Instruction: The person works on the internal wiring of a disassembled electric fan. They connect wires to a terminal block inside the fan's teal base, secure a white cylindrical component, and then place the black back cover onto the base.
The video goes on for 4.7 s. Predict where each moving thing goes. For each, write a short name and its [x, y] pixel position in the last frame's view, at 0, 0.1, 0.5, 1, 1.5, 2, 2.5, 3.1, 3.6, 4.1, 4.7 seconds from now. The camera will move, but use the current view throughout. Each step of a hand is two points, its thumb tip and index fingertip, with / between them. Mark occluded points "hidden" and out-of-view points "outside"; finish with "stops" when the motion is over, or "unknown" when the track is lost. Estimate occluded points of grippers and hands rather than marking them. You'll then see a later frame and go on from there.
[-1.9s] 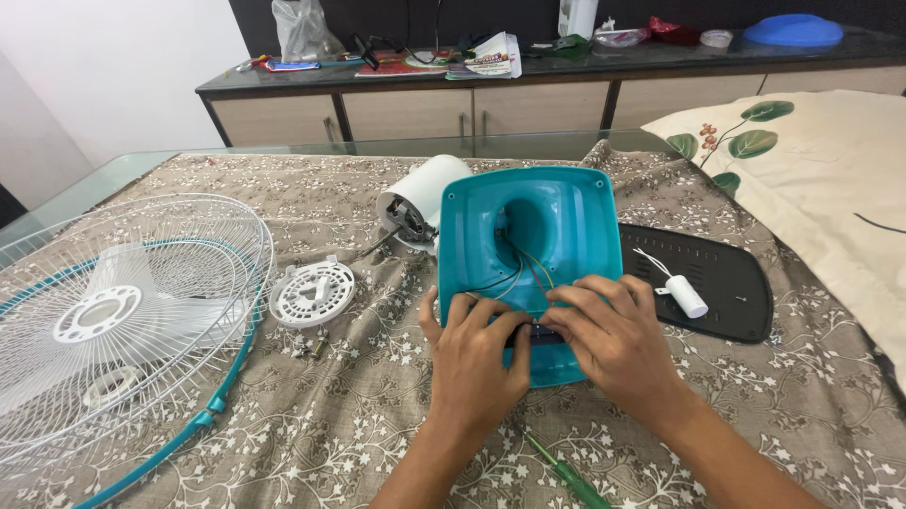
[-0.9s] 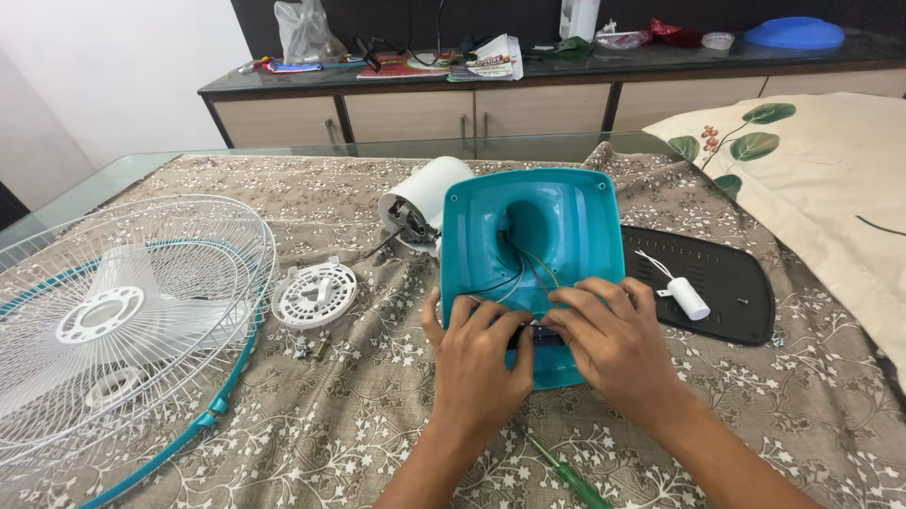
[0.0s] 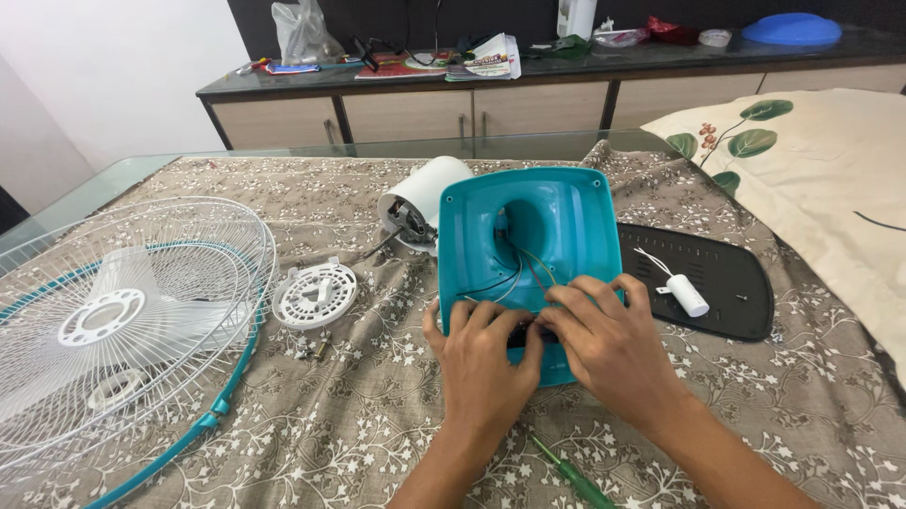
right hand: [558, 334]/[548, 315] [556, 334]/[548, 314] [548, 336]/[542, 317] [548, 332]/[546, 319] [546, 333]/[543, 321] [549, 330]/[548, 316] [552, 330]/[549, 318] [560, 325]/[561, 303] [560, 326]/[564, 311] [563, 327]/[563, 299] [563, 328]/[563, 294]

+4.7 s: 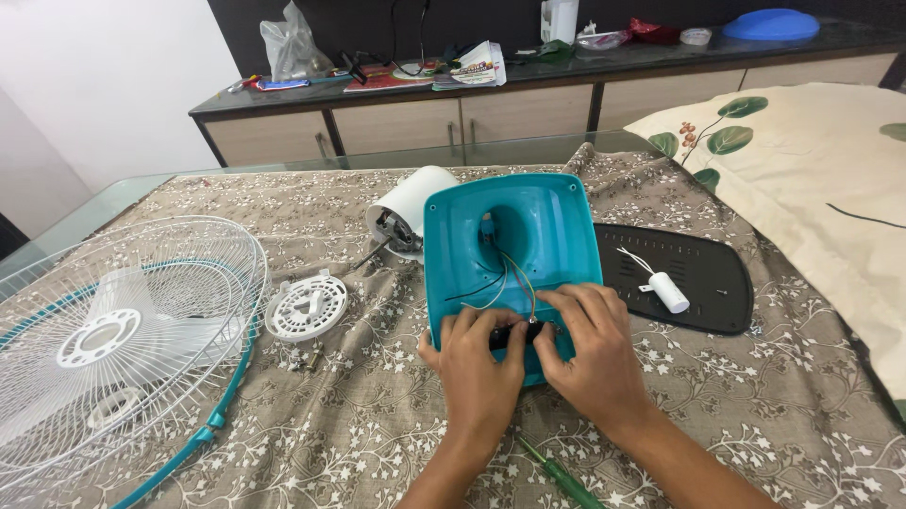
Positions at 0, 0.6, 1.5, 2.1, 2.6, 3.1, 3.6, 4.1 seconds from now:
thin black wire: [491, 284] [491, 284] [491, 284] [494, 284] [494, 282] [498, 279] [518, 275] [522, 277]
thin white wire: [500, 291] [500, 291] [500, 291] [500, 291] [503, 294] [500, 288] [514, 292] [521, 295]
left hand: [522, 327]/[517, 326] [521, 332]/[511, 314] [484, 325]/[447, 293] [490, 316]/[478, 317] [478, 315]/[456, 289] [496, 311]/[481, 305] [519, 327]/[513, 310] [528, 328]/[524, 317]
right hand: [546, 329]/[544, 297] [546, 331]/[542, 297] [552, 325]/[546, 296] [550, 328]/[543, 306] [549, 328]/[542, 309] [547, 331]/[541, 310] [534, 331]/[527, 305] [537, 326]/[535, 307]

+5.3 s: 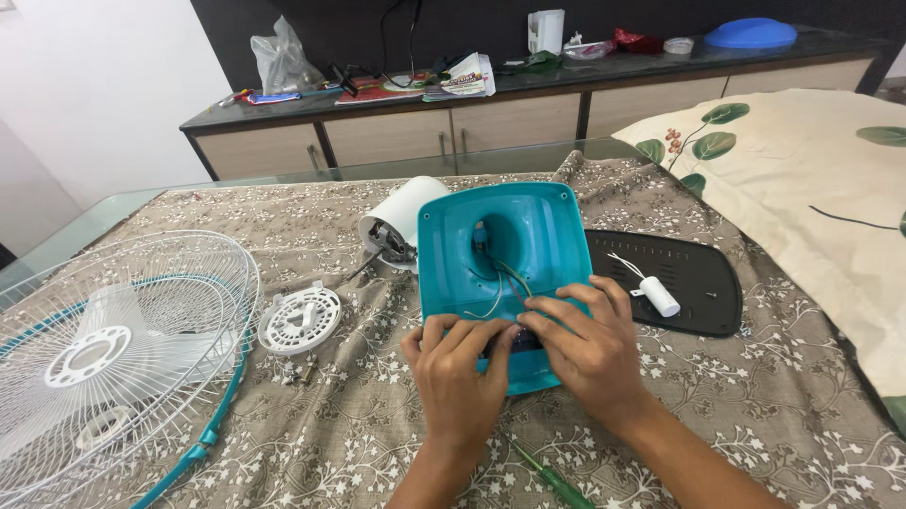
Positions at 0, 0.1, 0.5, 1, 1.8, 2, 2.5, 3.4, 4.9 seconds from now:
left hand: [513, 333]/[505, 327] [512, 330]/[504, 325] [497, 321]/[490, 323] [491, 340]/[490, 327] [505, 338]/[503, 328] [505, 333]/[501, 326] [503, 334]/[501, 326] [496, 342]/[494, 331] [494, 345]/[489, 336]
right hand: [538, 331]/[525, 316] [537, 329]/[524, 316] [536, 330]/[524, 320] [536, 340]/[522, 326] [520, 339]/[520, 327] [516, 340]/[521, 326] [520, 338]/[521, 317] [519, 348]/[525, 335] [509, 351]/[521, 341]

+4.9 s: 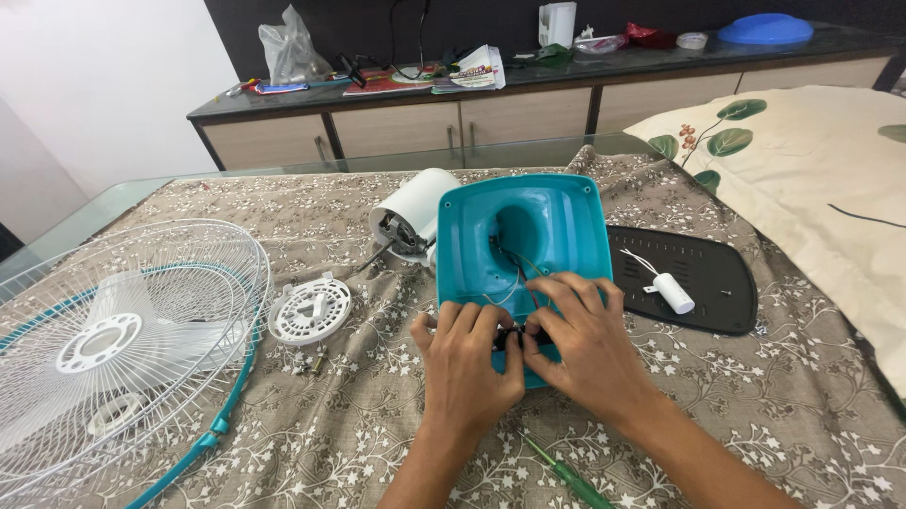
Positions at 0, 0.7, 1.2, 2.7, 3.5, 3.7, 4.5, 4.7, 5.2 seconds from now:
right hand: [526, 345]/[538, 335] [525, 345]/[536, 334] [532, 340]/[539, 329] [530, 348]/[539, 337] [525, 342]/[536, 328] [525, 344]/[533, 329] [528, 337]/[538, 326] [527, 337]/[539, 320] [530, 337]/[532, 317]

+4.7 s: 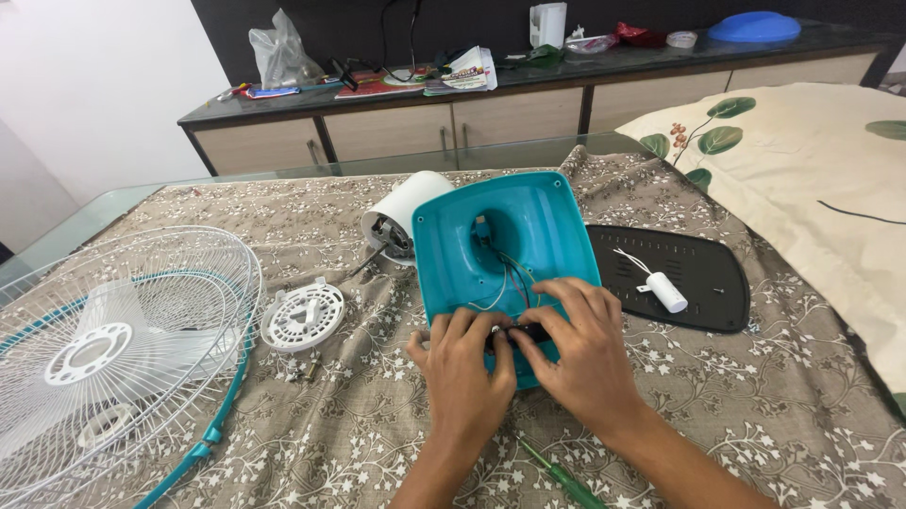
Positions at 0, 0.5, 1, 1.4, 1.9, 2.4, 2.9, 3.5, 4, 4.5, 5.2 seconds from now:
right hand: [515, 340]/[526, 323] [518, 340]/[520, 320] [515, 343]/[518, 326] [517, 352]/[518, 334] [538, 343]/[536, 328] [525, 355]/[514, 333] [535, 356]/[517, 336] [537, 345]/[526, 326] [547, 335]/[531, 310] [551, 331]/[535, 307] [525, 343]/[527, 322]

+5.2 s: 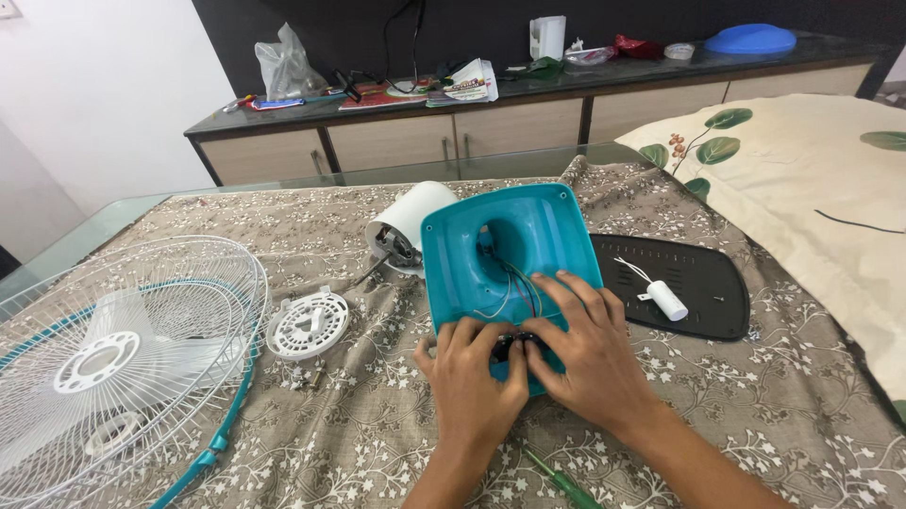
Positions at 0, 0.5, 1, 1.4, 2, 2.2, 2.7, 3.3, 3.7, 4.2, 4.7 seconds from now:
thin white wire: [504, 303] [504, 303] [504, 303] [504, 303] [504, 303] [504, 303] [504, 303] [522, 302] [525, 303] [530, 304] [523, 300]
left hand: [516, 347]/[513, 334] [517, 349]/[514, 338] [516, 348]/[516, 339] [516, 347]/[510, 330] [464, 345]/[463, 341] [449, 316]/[428, 310] [484, 323]/[463, 298] [512, 337]/[502, 327] [525, 348]/[512, 343] [533, 354]/[522, 350] [529, 351]/[517, 341]
right hand: [527, 349]/[529, 328] [529, 349]/[533, 334] [530, 344]/[534, 335] [538, 343]/[528, 318] [565, 330]/[549, 307] [554, 336]/[540, 316] [559, 321]/[554, 300] [590, 305]/[585, 282] [654, 271]/[656, 245] [647, 300]/[672, 275] [536, 352]/[525, 325]

